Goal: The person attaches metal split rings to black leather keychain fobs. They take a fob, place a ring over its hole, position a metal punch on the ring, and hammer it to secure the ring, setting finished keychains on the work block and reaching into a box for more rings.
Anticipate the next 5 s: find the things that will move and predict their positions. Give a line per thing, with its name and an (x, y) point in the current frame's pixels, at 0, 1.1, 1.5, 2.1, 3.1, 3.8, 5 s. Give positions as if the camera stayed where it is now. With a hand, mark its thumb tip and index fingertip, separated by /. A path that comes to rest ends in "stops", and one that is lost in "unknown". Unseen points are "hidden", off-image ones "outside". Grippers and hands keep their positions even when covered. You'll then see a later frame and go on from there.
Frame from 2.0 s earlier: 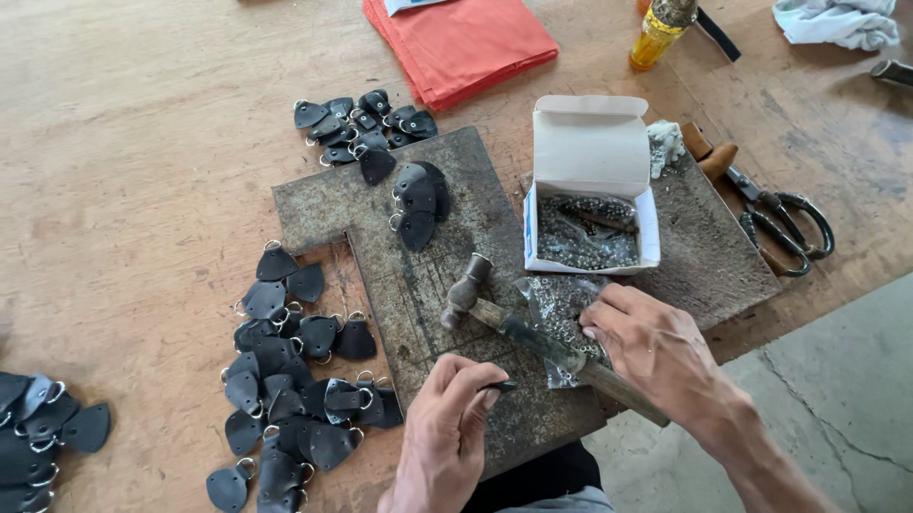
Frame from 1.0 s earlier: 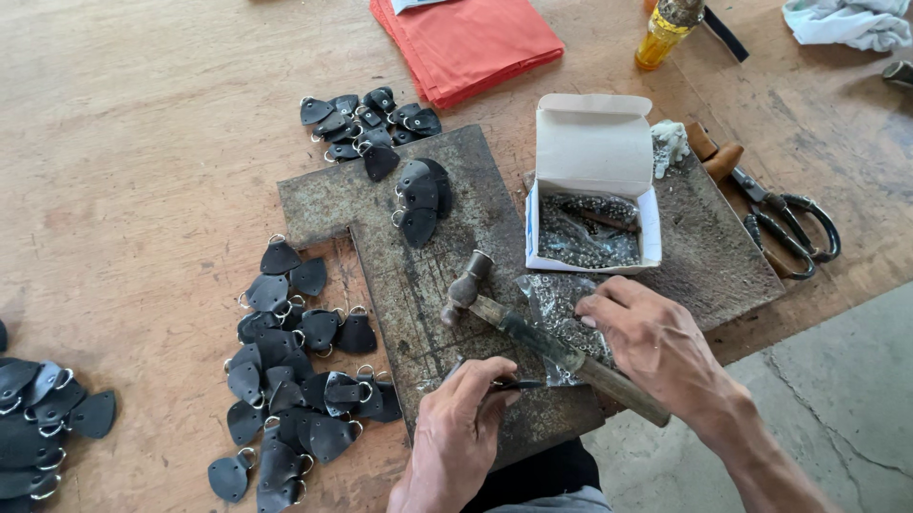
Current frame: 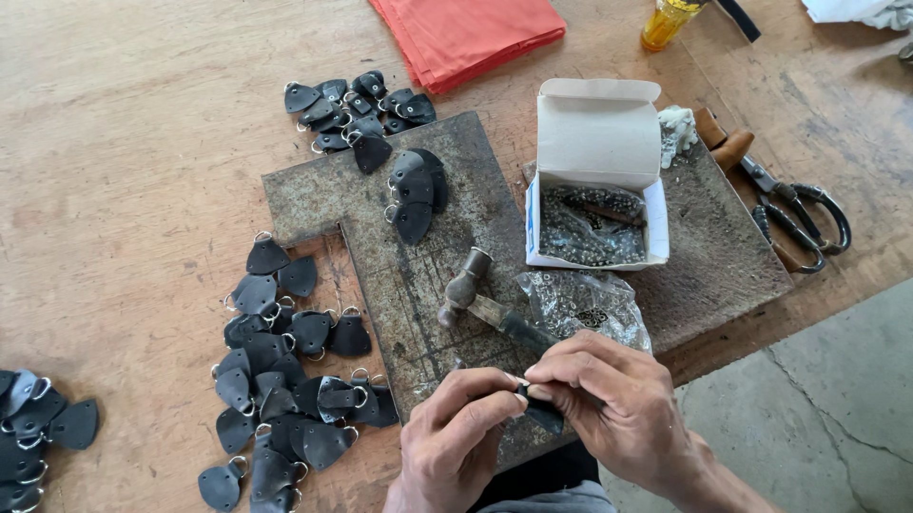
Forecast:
metal punch rod: (437, 395) (437, 395) (437, 395) (437, 395) (437, 395) (400, 396) (433, 448)
black leather fob with ring: (539, 409) (549, 340) (538, 332) (525, 332) (517, 425) (481, 395) (479, 427)
left hand: (502, 415)/(518, 397) (545, 352)/(534, 345) (531, 348)/(527, 341) (517, 360)/(521, 346) (516, 440)/(494, 420) (444, 400)/(436, 380) (464, 426)/(459, 414)
right hand: (536, 387)/(531, 371) (602, 233)/(594, 230) (597, 234)/(592, 230) (549, 361)/(533, 346) (534, 432)/(526, 411) (492, 412)/(482, 379) (488, 473)/(486, 450)

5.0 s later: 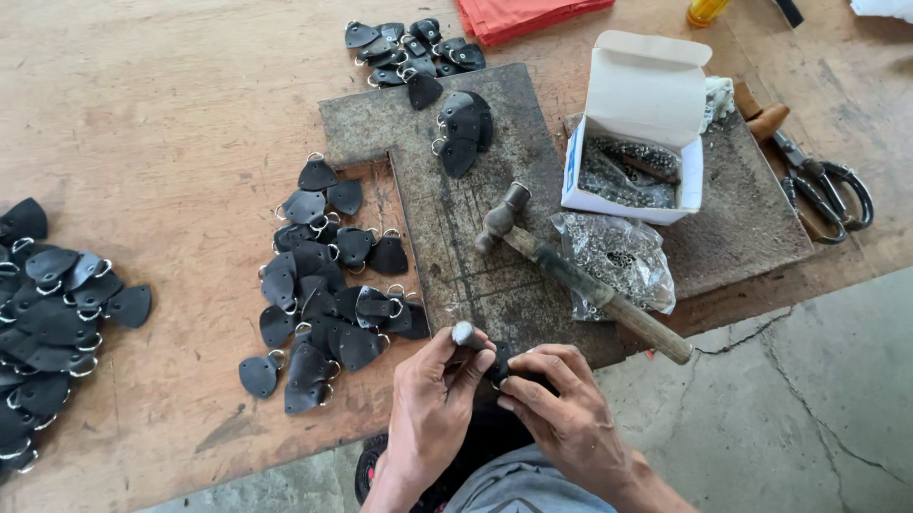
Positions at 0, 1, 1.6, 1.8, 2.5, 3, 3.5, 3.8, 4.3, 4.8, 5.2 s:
ball-peen hammer with wooden handle: (571, 275) (571, 275) (571, 275) (571, 275) (613, 309) (591, 344) (560, 260) (570, 278) stops
metal punch rod: (474, 342) (483, 381) (481, 377) (485, 379) (506, 379) (506, 380) (469, 359) (462, 361) (480, 309) (472, 325) (467, 325)
black leather fob with ring: (499, 365) (501, 377) (506, 385) (497, 386) (505, 377) (503, 377) (500, 369) (500, 374) (504, 401) (507, 430) (510, 453)
left hand: (488, 356)/(484, 345) (494, 377)/(487, 364) (491, 377)/(488, 363) (494, 381)/(488, 361) (507, 373)/(503, 350) (505, 369)/(500, 354) (478, 363)/(479, 351) (481, 364)/(481, 354) (485, 325)/(475, 301) (484, 340)/(472, 313) (483, 352)/(484, 332)
right hand: (505, 406)/(505, 383) (523, 283)/(547, 226) (503, 412)/(508, 372) (526, 340)/(532, 300) (631, 354)/(633, 325) (607, 372)/(611, 362) (532, 285)/(539, 236) (503, 392)/(486, 347) (514, 392)/(506, 352) (498, 433)/(490, 408) (533, 459)/(525, 436)

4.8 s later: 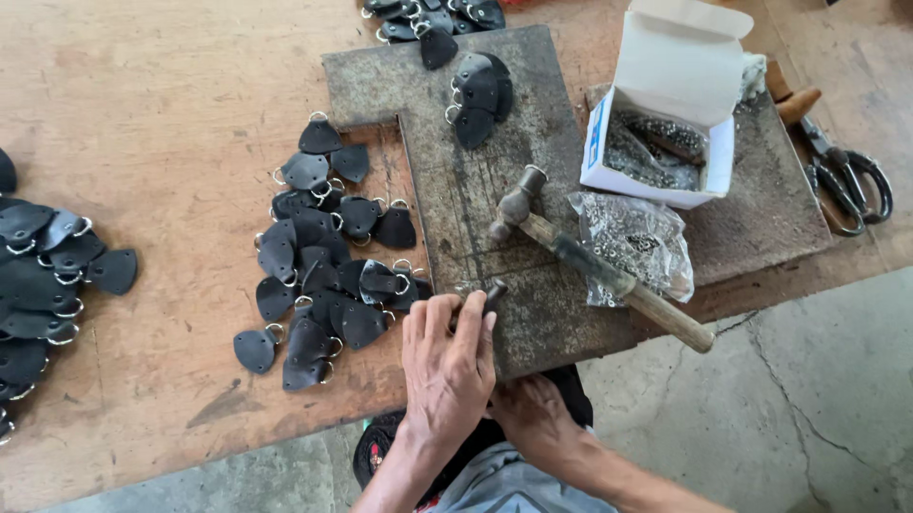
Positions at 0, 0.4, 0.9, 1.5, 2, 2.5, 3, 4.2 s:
metal punch rod: (482, 304) (479, 304) (471, 298) (461, 291) (461, 291) (461, 291) (461, 291) hidden
black leather fob with ring: (510, 411) (512, 434) (518, 330) (487, 147) (481, 127) stops
black leather fob with ring: (394, 228) (394, 228) (394, 228) (402, 235) (409, 241) (463, 238) (560, 292) (548, 294)
left hand: (490, 319)/(479, 291) (490, 332)/(492, 311) (501, 309)/(506, 295) (402, 255)/(399, 192) (405, 250)/(407, 230) (438, 260)/(433, 238) (520, 307)/(524, 294) (496, 309)/(517, 284)
right hand: (493, 411)/(486, 386) (535, 440)/(527, 417) (543, 335)/(538, 314) (500, 149)/(500, 132) (630, 209)/(626, 199) (635, 252)/(631, 248) (628, 254)/(625, 247) (536, 293)/(530, 278)

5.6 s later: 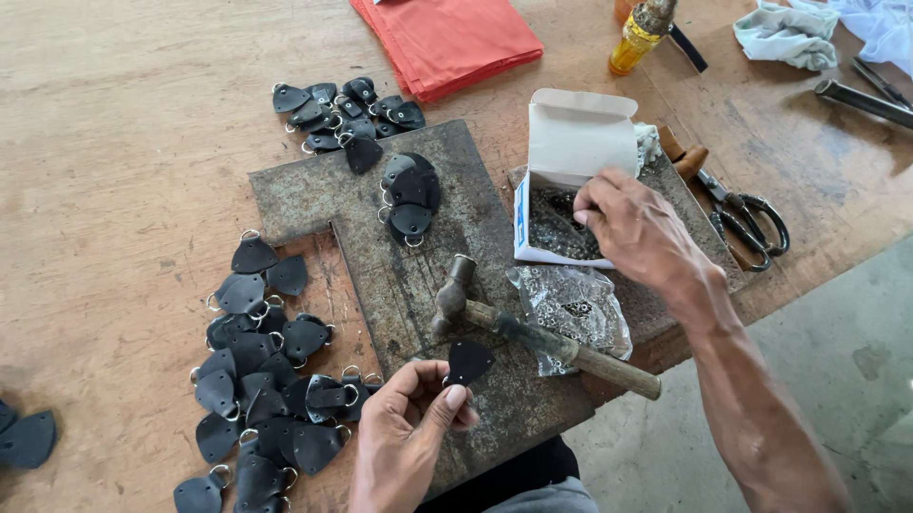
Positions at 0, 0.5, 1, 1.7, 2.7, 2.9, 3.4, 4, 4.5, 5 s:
metal punch rod: (408, 391) (408, 391) (408, 391) (408, 391) (408, 391) (408, 382) (369, 395) (443, 412) (439, 436) (443, 438)
black leather fob with ring: (468, 362) (471, 341) (472, 339) (469, 339) (490, 414) (494, 395) (456, 382) (467, 424) (466, 428) (470, 434)
left hand: (458, 387)/(461, 374) (471, 374)/(477, 361) (472, 373)/(477, 358) (477, 374)/(477, 358) (487, 430)/(475, 415) (481, 437)/(442, 400) (405, 412)/(394, 373) (462, 419)/(454, 405) (458, 437)/(450, 423) (464, 439)/(454, 428)
right hand: (582, 215)/(584, 218) (486, 369)/(486, 353) (486, 358)/(484, 348) (485, 358)/(485, 350) (504, 422)/(480, 407) (502, 401)/(492, 379) (480, 429)/(465, 404) (481, 458)/(478, 445) (480, 462)/(473, 456) (479, 482)/(475, 471)

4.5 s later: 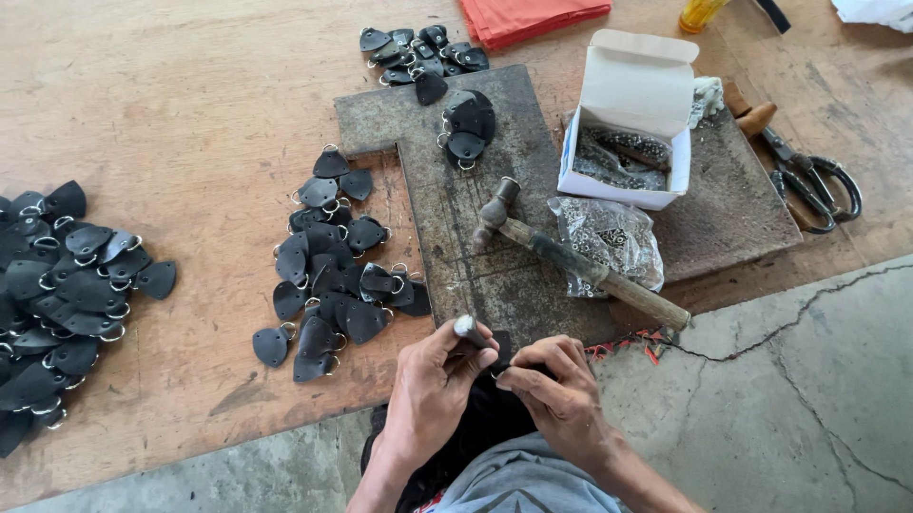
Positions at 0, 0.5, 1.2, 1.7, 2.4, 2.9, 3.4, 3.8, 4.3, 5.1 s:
ball-peen hammer with wooden handle: (569, 258) (569, 258) (558, 255) (868, 410) (569, 269) stops
metal punch rod: (474, 335) (479, 338) (507, 352) (511, 347) (478, 332) (470, 303) (495, 299) (486, 311) stops
black leather fob with ring: (499, 352) (503, 356) (507, 365) (509, 362) (505, 352) (508, 369) (529, 314) (501, 282) (477, 159) (470, 147)
black leather fob with ring: (377, 282) (377, 282) (377, 282) (377, 282) (377, 282) (377, 282) (377, 282) (379, 280) (398, 273) (479, 265)
left hand: (492, 351)/(486, 339) (497, 354)/(488, 343) (506, 364)/(506, 342) (511, 359)/(509, 336) (494, 348)/(489, 338) (486, 325)/(475, 309) (494, 324)/(483, 296) (380, 312)/(374, 273) (413, 304)/(410, 275) (496, 315)/(487, 285)
right hand: (509, 385)/(503, 375) (506, 400)/(503, 386) (554, 264)/(573, 271) (694, 374)/(671, 370) (526, 307)/(528, 249) (520, 384)/(527, 359) (547, 335)/(545, 325) (517, 296)/(513, 287) (485, 156)/(499, 146) (622, 276)/(617, 264)

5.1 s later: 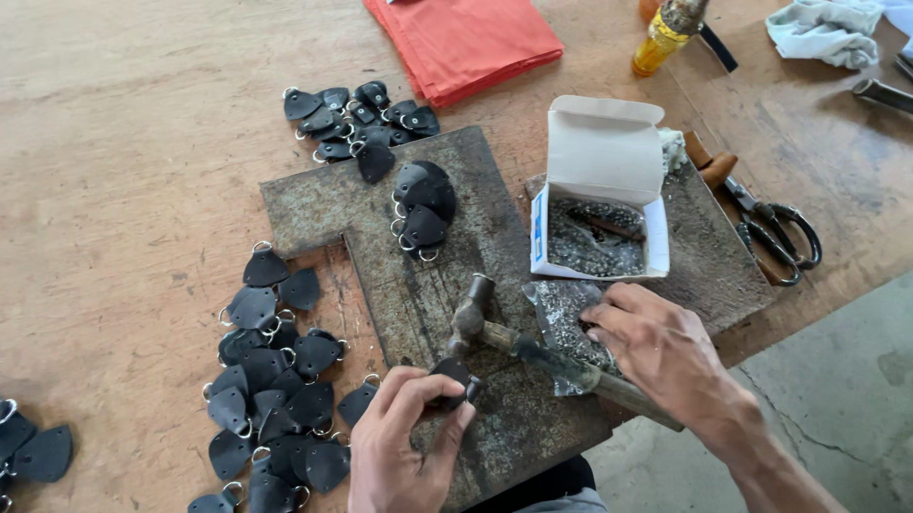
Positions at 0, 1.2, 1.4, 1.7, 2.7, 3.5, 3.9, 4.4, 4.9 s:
black leather fob with ring: (451, 382) (545, 408) (547, 410) (567, 427) (575, 446) (537, 363) (523, 357) (512, 353) (505, 365)
left hand: (472, 410)/(459, 380) (507, 415)/(512, 402) (508, 414)/(512, 405) (511, 436)/(527, 420) (526, 446)/(538, 428) (517, 386)/(506, 371) (502, 378)/(502, 364) (501, 376)/(499, 362) (507, 389)/(507, 367)
right hand: (595, 334)/(588, 318) (582, 339)/(582, 328) (591, 338)/(599, 337) (563, 386)/(564, 384) (556, 422)/(541, 416) (590, 244)/(580, 240) (595, 234)/(584, 237) (575, 318)/(577, 316) (519, 383)/(514, 376)

